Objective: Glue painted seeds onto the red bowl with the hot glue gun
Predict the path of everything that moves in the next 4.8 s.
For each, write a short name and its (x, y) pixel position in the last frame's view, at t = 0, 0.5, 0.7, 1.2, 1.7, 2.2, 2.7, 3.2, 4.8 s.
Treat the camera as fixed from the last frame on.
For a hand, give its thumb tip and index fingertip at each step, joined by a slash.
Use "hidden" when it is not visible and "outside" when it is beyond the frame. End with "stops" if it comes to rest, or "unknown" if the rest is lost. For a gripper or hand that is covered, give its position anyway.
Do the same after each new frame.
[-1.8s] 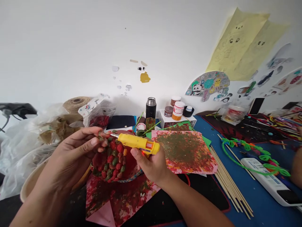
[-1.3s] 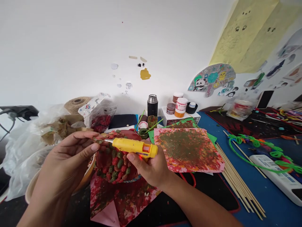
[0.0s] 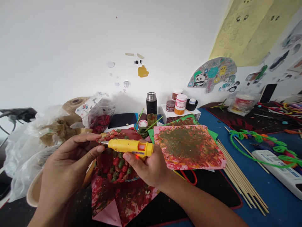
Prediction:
painted seed: (101, 141) (102, 141) (102, 141) (101, 141) (98, 141) (97, 142) (96, 142) (96, 143) (67, 152)
left hand: (105, 145)/(96, 137) (105, 145)/(96, 137) (104, 146)/(95, 137) (104, 145)/(94, 137) (105, 145)/(95, 136) (104, 144)/(94, 137) (104, 144)/(93, 138) (104, 144)/(90, 140) (70, 155)/(60, 154)

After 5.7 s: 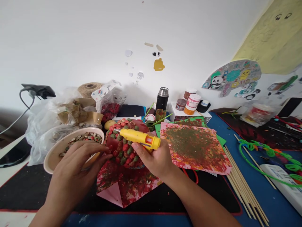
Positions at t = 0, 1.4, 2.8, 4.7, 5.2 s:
yellow hot glue gun: (139, 138) (136, 142) (144, 141) (139, 146) (139, 146)
left hand: (109, 153)/(109, 151) (102, 152)/(107, 151) (89, 140)/(89, 142) (87, 150)/(85, 153) (87, 143)/(84, 146)
right hand: (131, 143)/(132, 144) (127, 148)/(137, 153) (134, 146)/(138, 149) (130, 151)/(134, 152) (129, 151)/(133, 153)

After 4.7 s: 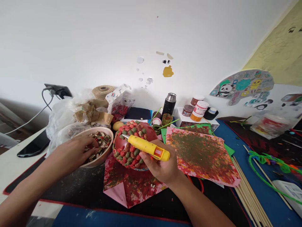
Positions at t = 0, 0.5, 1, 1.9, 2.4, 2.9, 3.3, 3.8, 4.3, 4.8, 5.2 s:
yellow hot glue gun: (148, 148) (147, 147) (157, 138) (158, 138) (157, 138) (156, 138) (158, 135) (158, 134) (155, 137) stops
painted seed: hidden (97, 142) (135, 145) (149, 144) (148, 150) (149, 148) (125, 131) (127, 121) (127, 126) stops
left hand: (96, 148)/(93, 150) (99, 141)/(95, 144) (138, 145)/(131, 146) (153, 145)/(148, 144) (153, 150)/(143, 153) (155, 153)/(148, 144) (127, 133)/(117, 124) (129, 124)/(123, 118) (128, 128)/(121, 120) (130, 129)/(122, 121) (131, 129)/(124, 122)
right hand: (139, 151)/(142, 153) (138, 152)/(141, 154) (146, 143)/(145, 143) (147, 143)/(145, 140) (148, 142)/(145, 141) (148, 143)/(145, 143) (150, 139)/(143, 137) (151, 137)/(143, 135) (147, 140)/(141, 140) (146, 140)/(141, 138) (145, 140)/(141, 137)

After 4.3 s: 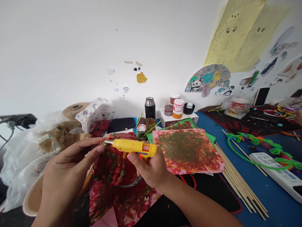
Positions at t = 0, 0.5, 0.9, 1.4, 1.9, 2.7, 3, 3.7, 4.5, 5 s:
right hand: (124, 155)/(122, 155) (123, 154)/(121, 152) (122, 155)/(121, 151) (122, 157)/(121, 155) (123, 155)/(120, 149) (123, 155)/(120, 147) (123, 154)/(120, 144) (123, 154)/(121, 145) (123, 154)/(121, 148) (123, 154)/(124, 154)

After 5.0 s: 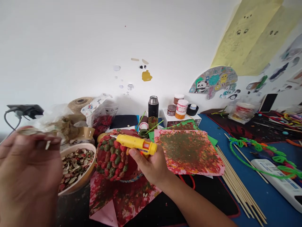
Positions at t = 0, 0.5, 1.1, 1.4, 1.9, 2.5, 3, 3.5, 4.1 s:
yellow hot glue gun: (136, 144) (137, 145) (133, 147) (132, 149) (129, 151) (129, 152) (128, 153) (129, 153) (139, 144)
painted seed: hidden hidden (98, 155) (98, 155) (104, 154) (105, 154) (106, 153) (104, 153) (81, 129)
right hand: (126, 150)/(125, 150) (126, 151)/(124, 151) (123, 155)/(127, 159) (123, 156)/(129, 162) (120, 158)/(128, 164) (120, 158)/(127, 164) (118, 161)/(124, 164) (120, 160)/(126, 164) (129, 150)/(133, 153)

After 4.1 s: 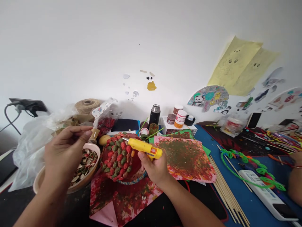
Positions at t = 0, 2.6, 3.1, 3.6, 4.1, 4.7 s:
yellow hot glue gun: (144, 148) (151, 144) (154, 141) stops
red bowl covered with seeds: (122, 158) (122, 158) (122, 158) (122, 158) (125, 157) (127, 153)
right hand: (136, 152)/(137, 156) (144, 144)/(144, 151) (148, 141)/(148, 153) stops

